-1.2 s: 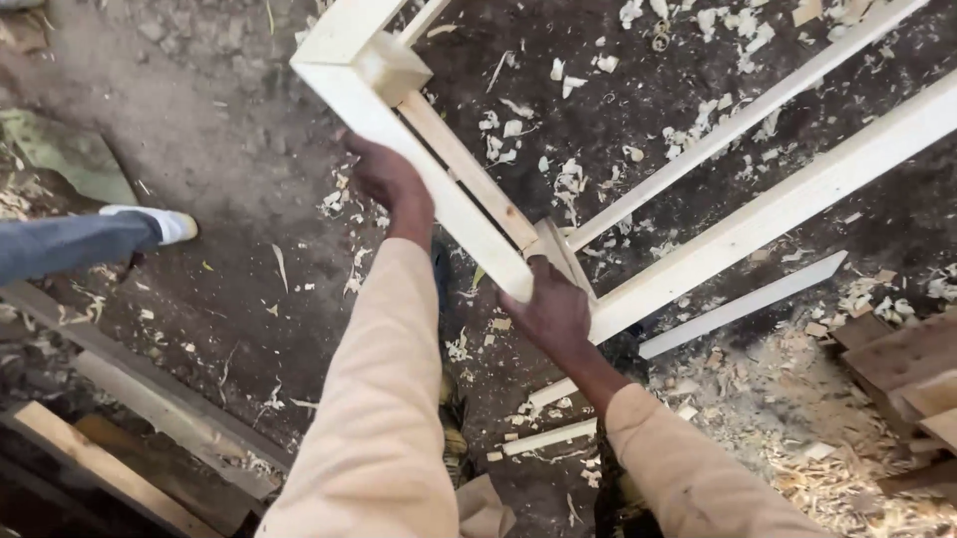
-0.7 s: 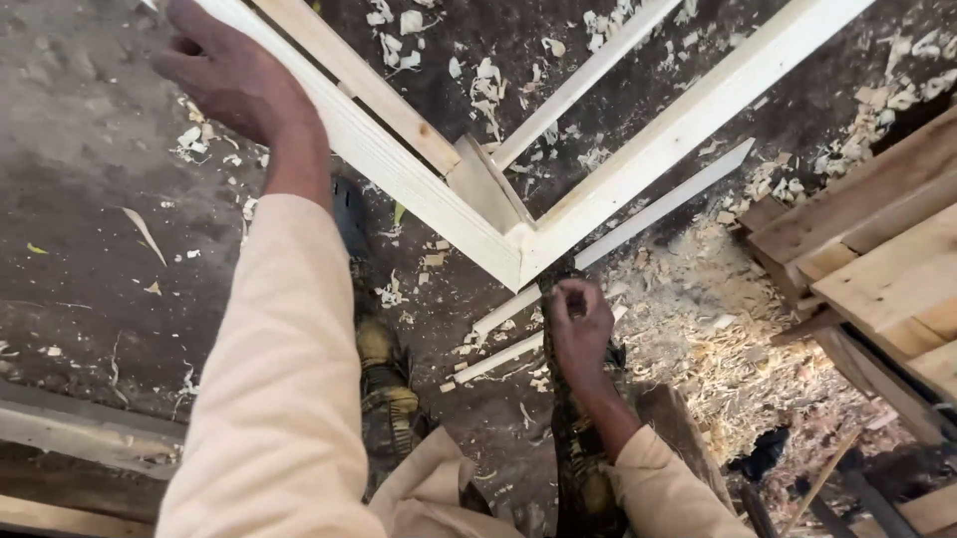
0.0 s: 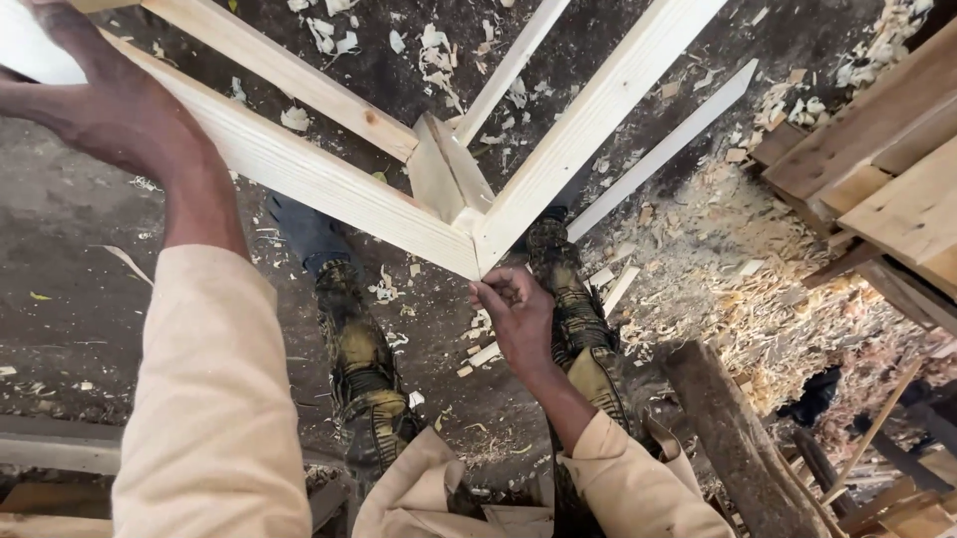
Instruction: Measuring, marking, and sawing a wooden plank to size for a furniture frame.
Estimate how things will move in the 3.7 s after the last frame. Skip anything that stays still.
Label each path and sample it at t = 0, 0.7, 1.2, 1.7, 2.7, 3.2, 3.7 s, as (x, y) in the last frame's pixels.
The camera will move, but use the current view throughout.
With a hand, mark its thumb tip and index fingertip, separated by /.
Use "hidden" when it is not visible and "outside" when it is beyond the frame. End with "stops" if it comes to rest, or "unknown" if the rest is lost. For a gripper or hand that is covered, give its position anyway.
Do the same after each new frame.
short pale mitred wooden plank: (254, 152) (261, 153) (258, 161) (271, 162) (361, 189) hidden hidden
left hand: (54, 22)/outside (87, 20)/(21, 58) (63, 90)/(25, 64) (311, 148)/(231, 190) (482, 226)/(419, 251) unknown
right hand: (475, 284)/(483, 283) (481, 282)/(480, 282) (484, 286)/(485, 285) (493, 291)/(491, 286) (690, 382)/(668, 367) (795, 343)/(775, 323) unknown

